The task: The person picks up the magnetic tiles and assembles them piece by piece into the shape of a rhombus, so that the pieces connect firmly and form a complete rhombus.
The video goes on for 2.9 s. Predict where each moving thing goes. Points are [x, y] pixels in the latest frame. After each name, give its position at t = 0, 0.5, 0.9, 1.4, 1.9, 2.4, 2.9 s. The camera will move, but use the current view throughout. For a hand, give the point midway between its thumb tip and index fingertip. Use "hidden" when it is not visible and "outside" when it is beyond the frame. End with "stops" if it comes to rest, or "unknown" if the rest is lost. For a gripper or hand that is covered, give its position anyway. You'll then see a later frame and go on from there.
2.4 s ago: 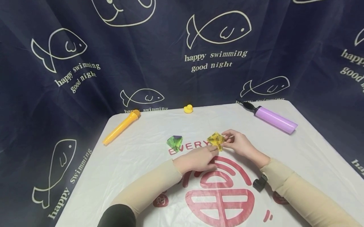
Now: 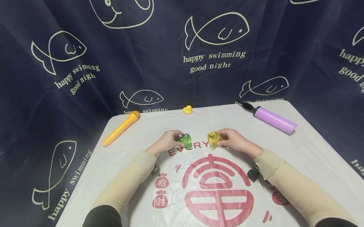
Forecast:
green magnetic tile pyramid: [186, 141] [193, 140] [196, 140] stops
yellow magnetic tile pyramid: [214, 139] [207, 138] stops
left hand: [188, 141] [194, 140] [197, 140] stops
right hand: [220, 139] [213, 138] stops

